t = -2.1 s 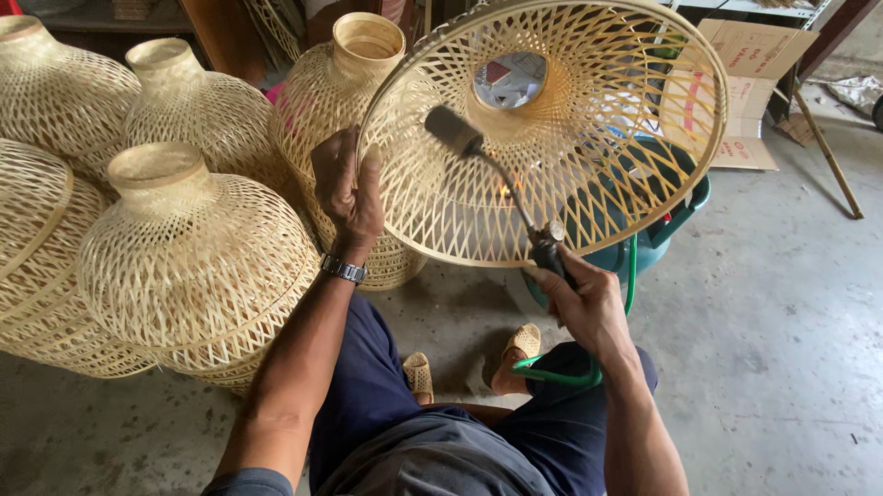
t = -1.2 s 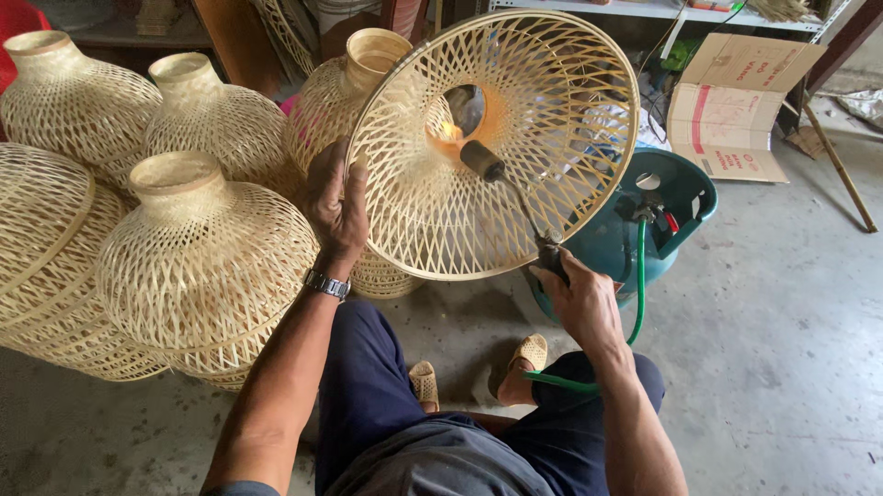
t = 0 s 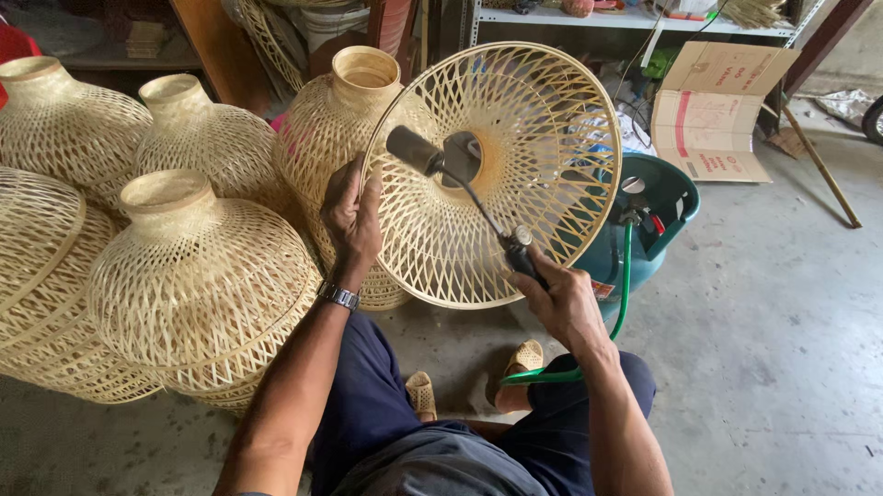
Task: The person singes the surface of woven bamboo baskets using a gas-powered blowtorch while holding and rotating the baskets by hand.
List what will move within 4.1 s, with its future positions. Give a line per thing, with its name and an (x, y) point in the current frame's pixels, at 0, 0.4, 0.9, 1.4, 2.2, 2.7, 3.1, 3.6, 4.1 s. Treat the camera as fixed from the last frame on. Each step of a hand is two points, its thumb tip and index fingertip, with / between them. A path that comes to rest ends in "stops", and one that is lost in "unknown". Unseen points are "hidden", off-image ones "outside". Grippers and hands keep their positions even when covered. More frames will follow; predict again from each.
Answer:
gas blowtorch with green hose: (476, 204) (565, 228) (560, 233) (531, 250) (523, 204) (459, 199) (517, 240) (496, 157) (510, 155)
woven bamboo basket: (490, 175) (460, 170) (435, 147) (427, 147) (441, 141) (458, 124) (422, 109) (449, 152) (478, 207)
left hand: (373, 178)/(364, 151) (348, 177)/(334, 147) (332, 168)/(312, 141) (332, 168)/(313, 143) (336, 168)/(315, 145) (335, 163)/(312, 133) (315, 151)/(286, 121) (342, 176)/(320, 147) (404, 213)/(393, 192)
right hand: (517, 276)/(525, 248) (563, 293)/(575, 282) (559, 296)/(582, 279) (545, 306)/(562, 296) (524, 257)/(540, 244) (497, 267)/(496, 259) (539, 287)/(554, 263) (518, 232)/(531, 214) (516, 242)/(516, 247)

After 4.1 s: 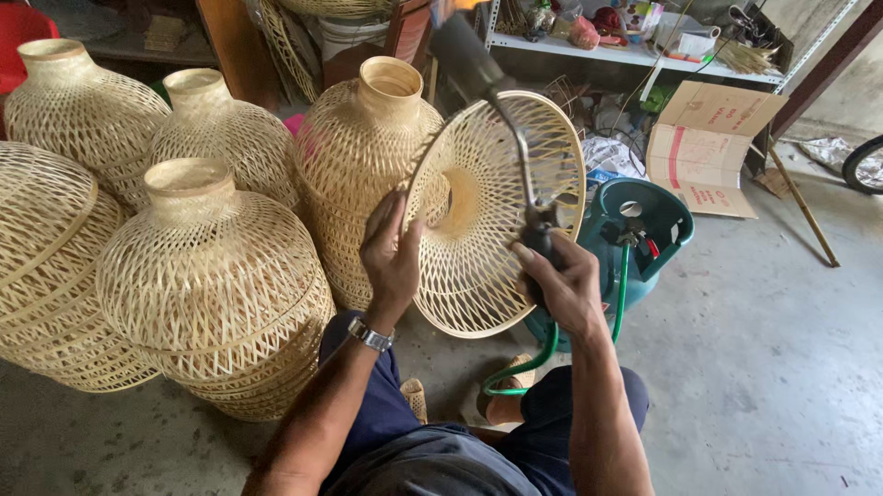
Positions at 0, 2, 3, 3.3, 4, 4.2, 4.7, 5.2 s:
gas blowtorch with green hose: (524, 165) hidden hidden hidden (607, 309) (614, 310) (631, 312) (630, 216)
woven bamboo basket: (490, 214) hidden outside outside outside outside outside outside
left hand: (419, 215)/(409, 194) outside outside outside outside outside outside (231, 225)/(198, 178)
right hand: (525, 247)/(525, 253) (482, 335)/(481, 334) (452, 384)/(454, 387) (467, 378)/(470, 381) (545, 320)/(543, 324) (588, 290)/(583, 293) (625, 280)/(616, 287) (608, 293)/(601, 302)

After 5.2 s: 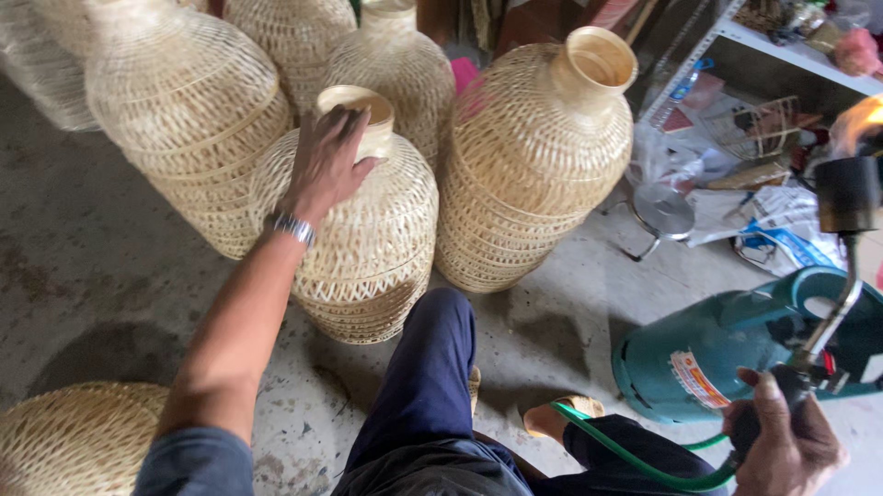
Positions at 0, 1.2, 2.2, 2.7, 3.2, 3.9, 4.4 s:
gas blowtorch with green hose: (842, 303) (818, 329) (730, 169) (748, 90) (683, 115) (730, 152) (741, 112)
woven bamboo basket: (348, 200) (591, 66) (543, 109) stops
left hand: (376, 163)/(363, 109) (595, 9)/(575, 14) (502, 330)/(502, 295) (497, 334)/(499, 313) stops
right hand: (763, 381)/(746, 385) (751, 406)/(739, 410) (741, 250)/(753, 248) (776, 162)/(786, 165) (728, 182)/(747, 168) (769, 215)/(766, 225) (789, 164)/(781, 171)

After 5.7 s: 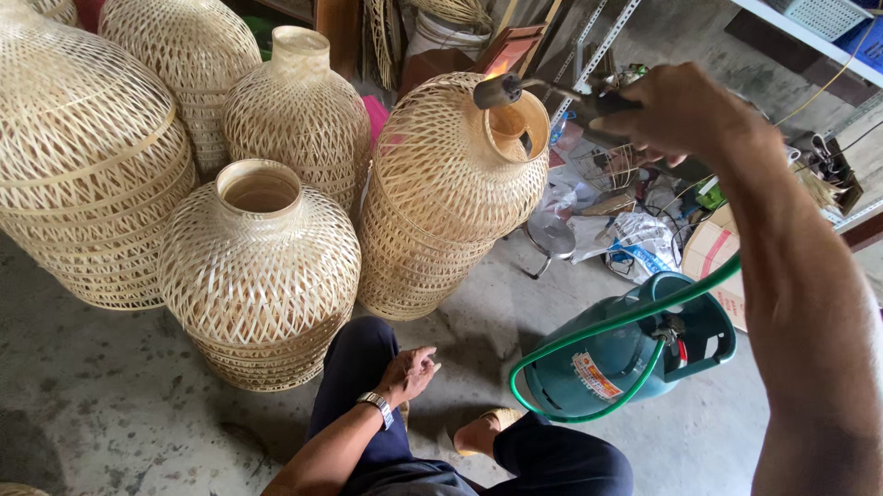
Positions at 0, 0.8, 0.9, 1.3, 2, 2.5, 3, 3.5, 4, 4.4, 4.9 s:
gas blowtorch with green hose: (559, 92) (605, 204) (600, 184) (635, 160) (617, 208) (571, 284) (573, 331) (599, 244) (575, 248) (587, 261) (656, 286)
woven bamboo basket: (461, 154) (461, 154) (461, 154) (461, 154) (461, 154) (463, 143) (477, 102) (462, 48) (363, 8) (396, 23) (516, 48)
left hand: (432, 363)/(433, 346) (432, 364)/(432, 347) (430, 365)/(432, 348) (425, 367)/(429, 351) (429, 333)/(425, 319) (511, 170)/(527, 134) (506, 95)/(489, 111) (467, 62)/(456, 78) (330, 73)/(304, 33) (308, 50)/(300, 36) (457, 57)/(451, 24)
right hand: (605, 125)/(617, 124) (632, 257)/(642, 247) (640, 247)/(650, 237) (655, 208)/(669, 206) (645, 269)/(652, 261) (574, 323)/(572, 346) (574, 383)/(561, 391) (577, 327)/(575, 306) (562, 342)/(559, 327) (577, 352)/(571, 340) (623, 361)/(610, 367)

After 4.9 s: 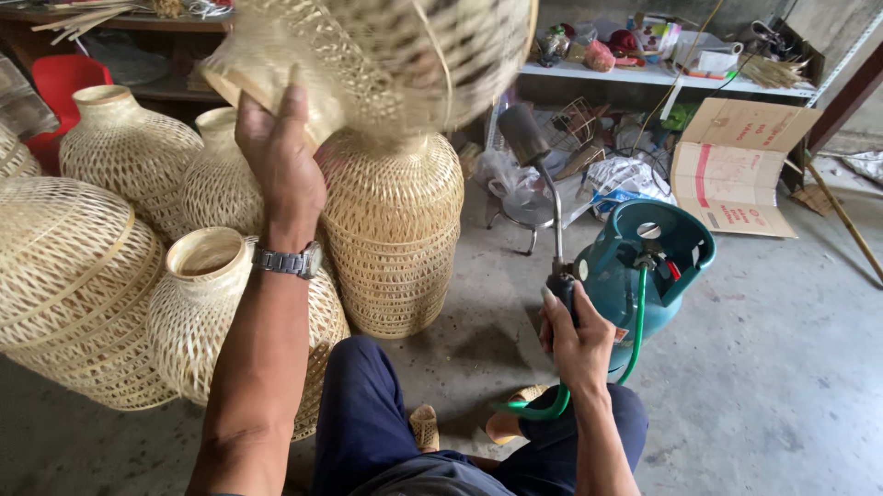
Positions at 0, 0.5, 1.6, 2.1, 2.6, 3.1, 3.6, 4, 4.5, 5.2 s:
gas blowtorch with green hose: (556, 220) (578, 243) (587, 247) (585, 252) (612, 235) (579, 240) (593, 239) (571, 234) stops
woven bamboo basket: (379, 62) (470, 65) (500, 75) (498, 73) (486, 73) (483, 70) (481, 71) (470, 66) (466, 69) (460, 78)
left hand: (291, 88)/(282, 65) (396, 76)/(396, 67) (428, 88)/(420, 74) (417, 83)/(418, 87) (401, 90)/(400, 62) (399, 89)/(407, 75) (389, 80)/(398, 82) (402, 85)/(406, 75) (392, 94)/(383, 69) (395, 95)/(389, 72)
right hand: (547, 294)/(543, 304) (574, 329)/(570, 335) (580, 330)/(578, 327) (579, 341)/(575, 343) (594, 314)/(590, 314) (583, 319)/(580, 319) (581, 312)/(577, 320) (574, 317)/(574, 318) (572, 319)/(572, 315) (584, 318)/(580, 312)

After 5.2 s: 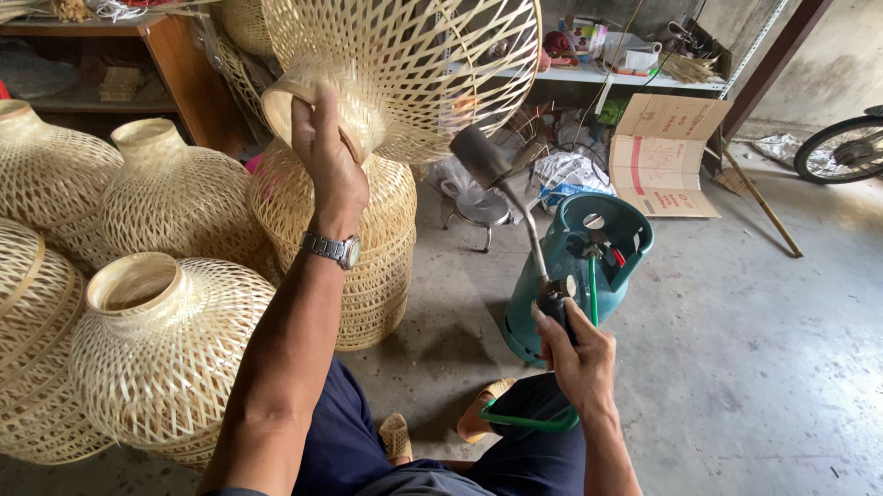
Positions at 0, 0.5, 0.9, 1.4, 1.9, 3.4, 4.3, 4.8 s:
gas blowtorch with green hose: (531, 231) (556, 216) (525, 226) (522, 245) (570, 231) (592, 195) (573, 195) (682, 170)
woven bamboo basket: (400, 76) (400, 72) (401, 68) (397, 69) (410, 64) (409, 62) (398, 94) (384, 134)
left hand: (330, 96)/(322, 72) (346, 111)/(331, 82) (345, 114)/(333, 88) (334, 114)/(327, 93) (342, 110)/(335, 88) (376, 140)/(374, 138) (322, 120)/(344, 108) (261, 116)/(271, 70)
right hand: (544, 316)/(541, 309) (551, 302)/(551, 293) (538, 309)/(541, 298) (538, 323)/(538, 315) (564, 314)/(558, 318) (582, 287)/(577, 291) (629, 288)/(624, 268) (743, 255)/(734, 264)

